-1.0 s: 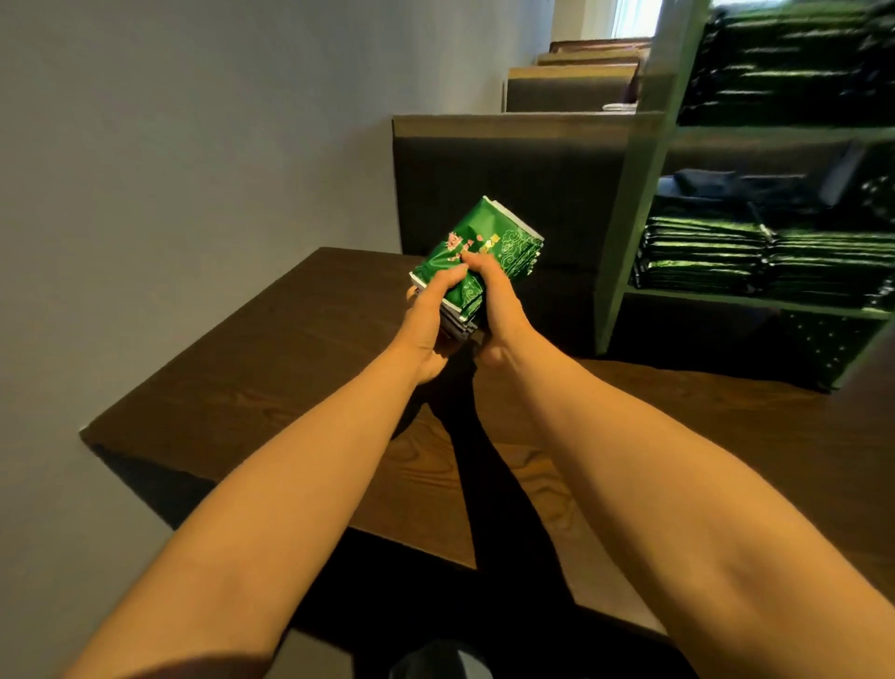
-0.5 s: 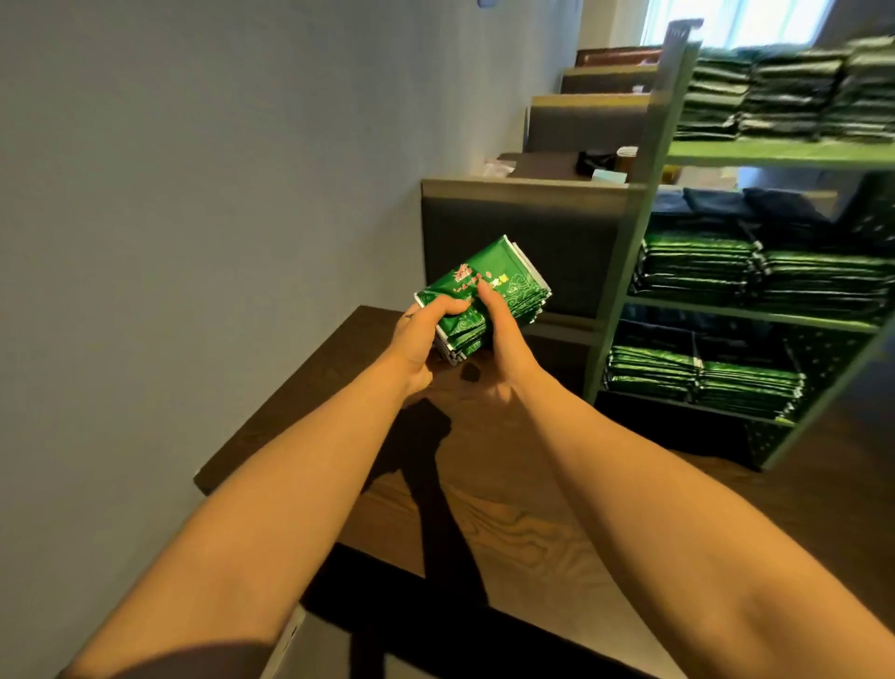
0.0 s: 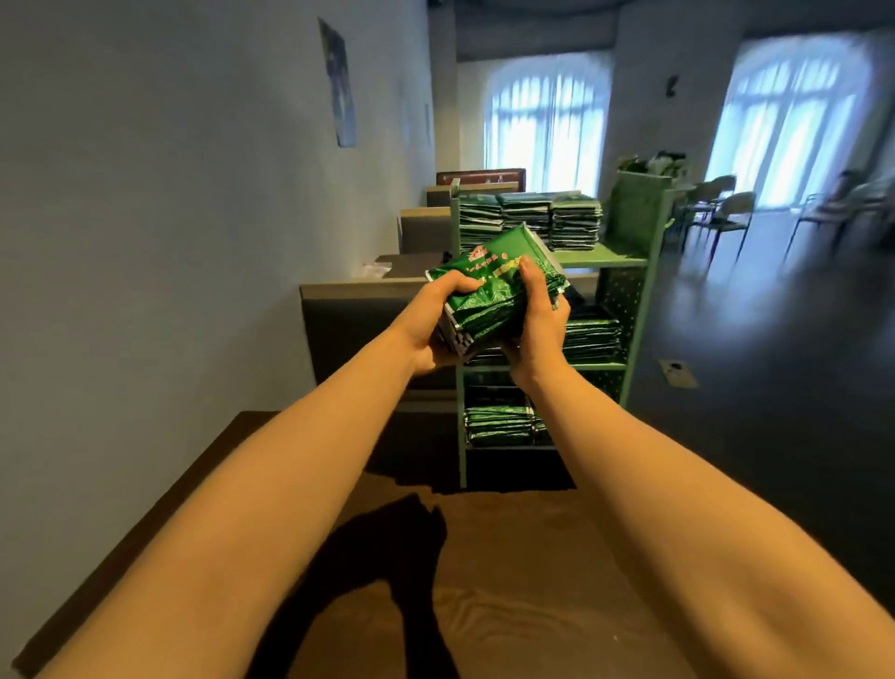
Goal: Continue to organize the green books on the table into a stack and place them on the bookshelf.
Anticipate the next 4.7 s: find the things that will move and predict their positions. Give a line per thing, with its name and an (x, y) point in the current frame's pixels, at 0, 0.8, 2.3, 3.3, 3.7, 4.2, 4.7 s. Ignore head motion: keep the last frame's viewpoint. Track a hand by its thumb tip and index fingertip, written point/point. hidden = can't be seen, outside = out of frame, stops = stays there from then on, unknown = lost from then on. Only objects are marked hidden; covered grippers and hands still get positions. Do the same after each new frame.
stack of green packets: (496, 287) (539, 197) (524, 207) (504, 212) stops
left hand: (478, 292)/(492, 306) (536, 174)/(542, 196) (518, 185)/(511, 175) (493, 263)/(489, 172) (489, 271)/(491, 176) stops
right hand: (512, 262)/(533, 285) (557, 152)/(570, 196) (545, 175)/(576, 192) (504, 225)/(530, 168) (501, 224)/(527, 169) stops

